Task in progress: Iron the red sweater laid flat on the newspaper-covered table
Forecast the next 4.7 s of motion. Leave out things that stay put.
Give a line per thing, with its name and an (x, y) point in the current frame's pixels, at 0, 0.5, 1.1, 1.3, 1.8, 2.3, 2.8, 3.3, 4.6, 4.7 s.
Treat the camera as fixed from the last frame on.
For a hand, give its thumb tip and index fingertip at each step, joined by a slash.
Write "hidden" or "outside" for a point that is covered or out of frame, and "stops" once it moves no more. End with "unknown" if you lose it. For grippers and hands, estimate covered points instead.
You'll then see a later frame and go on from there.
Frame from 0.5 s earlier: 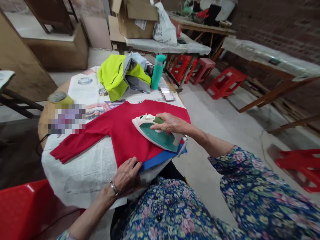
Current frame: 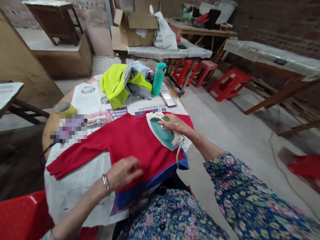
green and white iron: (163, 130) (160, 131) (170, 124) (181, 124) (215, 129) (172, 145) (182, 143) (176, 152) (179, 144) (174, 136)
red sweater with blue hem: (141, 148) (141, 154) (142, 141) (142, 141) (142, 141) (142, 141) (142, 141) (145, 145) (140, 144) (140, 144)
left hand: (136, 168)/(136, 165) (122, 117)/(122, 118) (173, 171)/(171, 160) (177, 180)/(183, 163) (172, 176)/(188, 169) (155, 156)/(155, 148) (146, 154)/(144, 143) (145, 115)/(143, 114) (156, 144)/(156, 132) (160, 152)/(160, 138)
right hand: (156, 122)/(163, 123) (154, 131)/(161, 131) (163, 120)/(167, 120) (175, 121)/(180, 120) (206, 126)/(214, 128) (170, 142)/(173, 142) (179, 144)/(187, 144) (178, 161)/(178, 156) (176, 142)/(184, 145) (171, 133)/(180, 135)

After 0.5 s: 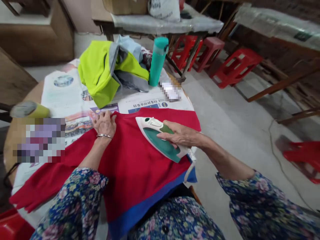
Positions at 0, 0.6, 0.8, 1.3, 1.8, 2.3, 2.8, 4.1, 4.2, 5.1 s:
green and white iron: (161, 138) (174, 129) (188, 129) (232, 137) (176, 154) (189, 152) (181, 162) (185, 155) (179, 146) (196, 137)
left hand: (115, 117)/(114, 118) (176, 181)/(174, 166) (180, 187)/(186, 168) (174, 184)/(193, 177) (155, 163)/(155, 153) (145, 161)/(141, 147) (142, 114)/(139, 112) (156, 147)/(155, 133) (160, 156)/(160, 140) (160, 176)/(161, 161)
right hand: (154, 139)/(162, 137) (165, 125)/(170, 124) (180, 126)/(185, 124) (220, 133)/(230, 135) (173, 151)/(177, 150) (185, 153)/(194, 153) (183, 173)/(182, 165) (182, 153)/(191, 155) (175, 142)/(187, 144) (187, 128)/(197, 133)

